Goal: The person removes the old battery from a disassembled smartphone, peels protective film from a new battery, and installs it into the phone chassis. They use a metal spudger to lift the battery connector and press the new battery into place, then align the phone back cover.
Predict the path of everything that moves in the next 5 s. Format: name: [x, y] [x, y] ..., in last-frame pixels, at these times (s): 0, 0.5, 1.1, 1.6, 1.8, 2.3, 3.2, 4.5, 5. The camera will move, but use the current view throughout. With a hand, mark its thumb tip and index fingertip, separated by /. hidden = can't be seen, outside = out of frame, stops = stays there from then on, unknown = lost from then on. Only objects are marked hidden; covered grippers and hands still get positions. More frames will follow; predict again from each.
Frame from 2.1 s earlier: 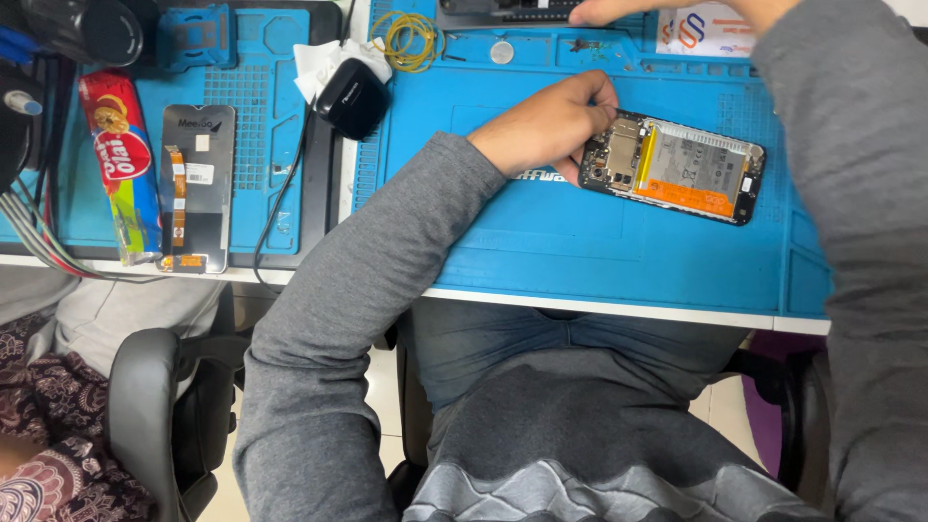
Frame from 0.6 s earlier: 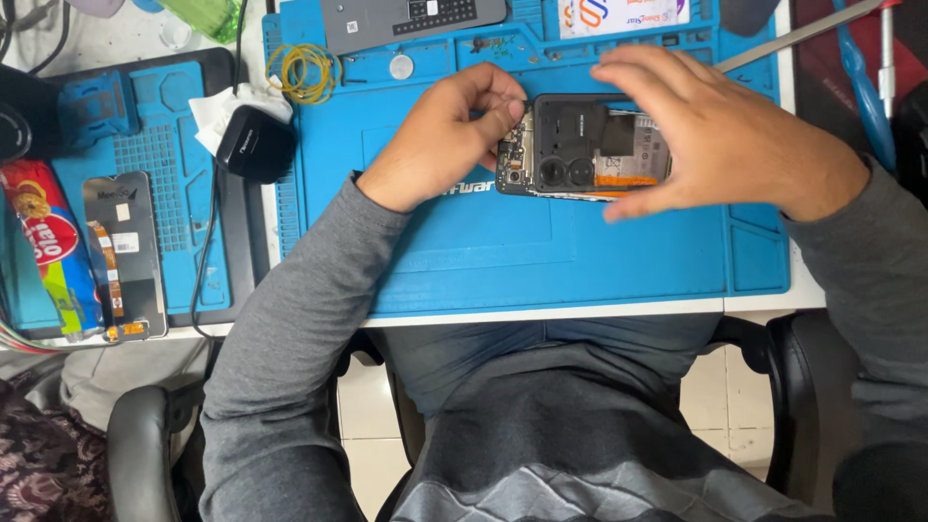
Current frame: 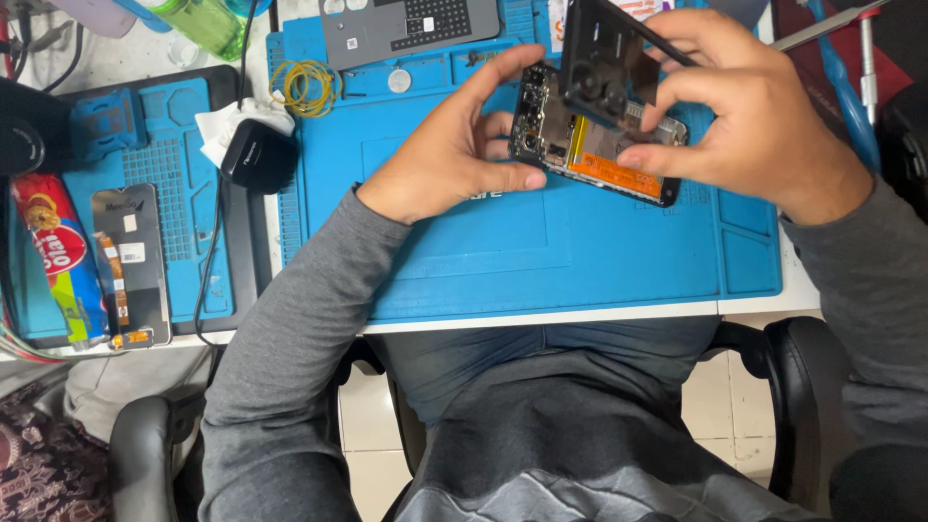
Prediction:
smartphone chassis with orange-tabbed battery: [597, 142] [586, 134] [575, 142] [574, 144] [577, 144] [585, 141] [589, 140] [595, 135] [594, 131]
black phone rear frame with camera cover: [635, 70] [627, 70] [604, 96] [590, 99] [592, 96] [594, 95] [598, 108] [599, 118] [599, 116]
left hand: [538, 187]/[542, 52] [532, 130]/[527, 33] [518, 148]/[529, 39] [520, 144]/[528, 43] [525, 149]/[531, 44] [535, 145]/[537, 40] [534, 145]/[533, 44] [543, 139]/[532, 44] [540, 130]/[529, 42]
right hand: [629, 167]/[658, 123] [615, 166]/[621, 93] [606, 175]/[599, 122] [596, 182]/[591, 124] [599, 182]/[597, 114] [606, 182]/[599, 132] [593, 189]/[592, 140] [592, 187]/[595, 125] [588, 198]/[588, 123]

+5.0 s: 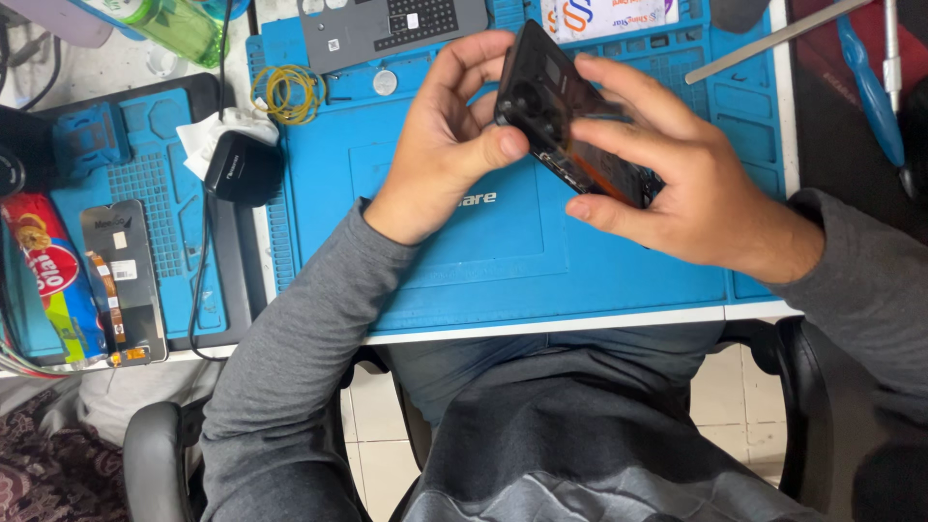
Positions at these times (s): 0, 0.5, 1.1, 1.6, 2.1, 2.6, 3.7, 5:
smartphone chassis with orange-tabbed battery: [577, 142] [574, 144] [577, 143] [567, 113] [562, 78] [541, 82] [555, 109] [577, 58]
black phone rear frame with camera cover: [581, 126] [578, 134] [577, 134] [564, 107] [558, 74] [537, 78] [555, 105] [572, 58]
left hand: [517, 147]/[506, 46] [502, 136]/[507, 43] [491, 97]/[533, 55] [456, 78]/[481, 36] [420, 51]/[440, 34] [406, 54]/[422, 38] [485, 113]/[443, 102] [455, 64]/[461, 55]
right hand: [574, 212]/[571, 134] [573, 228]/[594, 83] [558, 222]/[589, 83] [613, 150]/[641, 43] [679, 53]/[648, 35] [667, 86]/[644, 54] [665, 118]/[670, 81] [696, 78]/[674, 45]

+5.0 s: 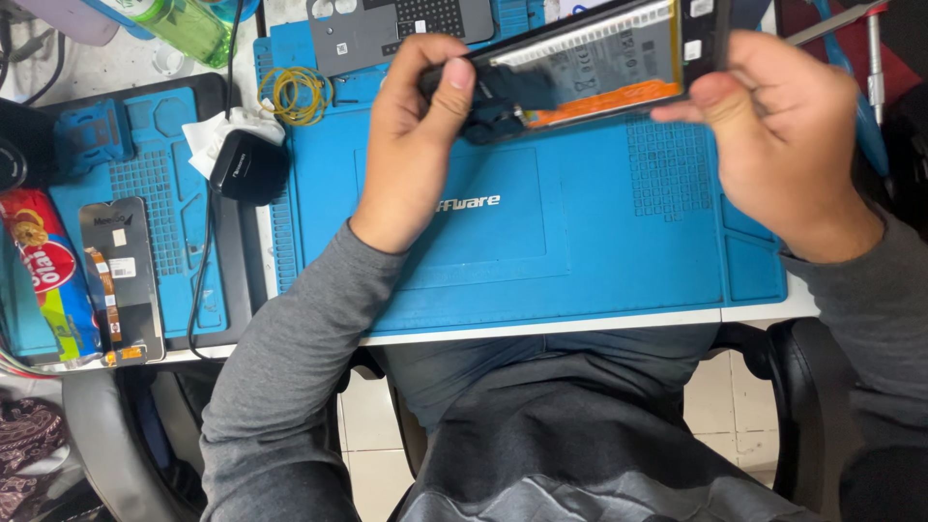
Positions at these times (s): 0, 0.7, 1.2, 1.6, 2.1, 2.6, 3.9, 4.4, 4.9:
smartphone chassis with orange-tabbed battery: [583, 68] [579, 169] [563, 153] [572, 148] [557, 140] [569, 126] [571, 136] [559, 139] [570, 134]
black phone rear frame with camera cover: [579, 68] [579, 172] [563, 148] [572, 149] [557, 142] [569, 123] [571, 133] [559, 138] [570, 132]
left hand: [465, 71]/[470, 64] [544, 180]/[549, 152] [479, 122]/[510, 123] [547, 147]/[564, 122] [550, 143]/[541, 134] [529, 125]/[519, 106] [562, 138]/[529, 121] [566, 147]/[533, 129] [552, 136]/[531, 115]
right hand: [697, 89]/[674, 58] [612, 170]/[607, 142] [612, 158]/[603, 124] [606, 159]/[595, 135] [607, 150]/[583, 120] [631, 138]/[609, 110] [635, 164]/[623, 125] [592, 158]/[581, 125] [593, 154]/[577, 120]

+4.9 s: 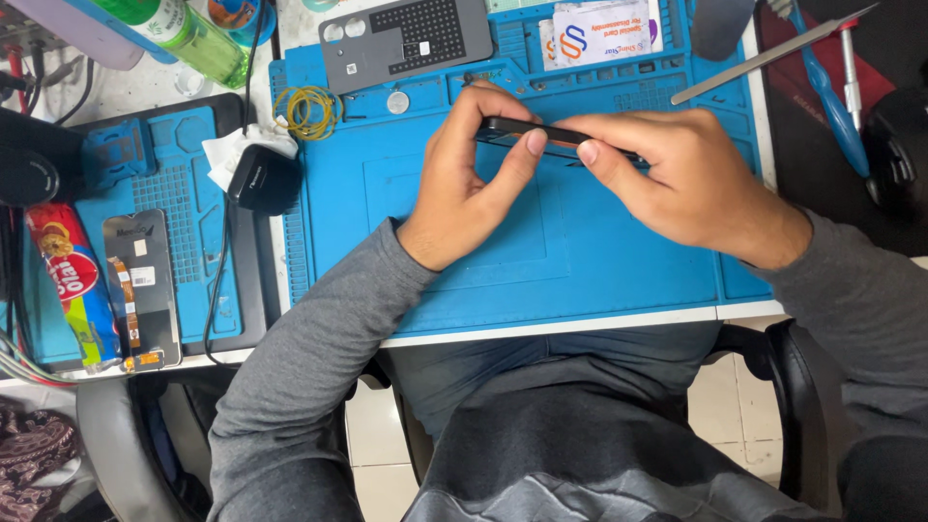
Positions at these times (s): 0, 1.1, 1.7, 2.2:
smartphone chassis with orange-tabbed battery: [558, 138] [559, 139] [568, 144] [526, 145]
black phone rear frame with camera cover: [558, 136] [559, 137] [568, 144] [526, 143]
left hand: [541, 140]/[521, 122] [522, 132]/[522, 119] [536, 143]/[529, 129] [478, 134]/[504, 127]

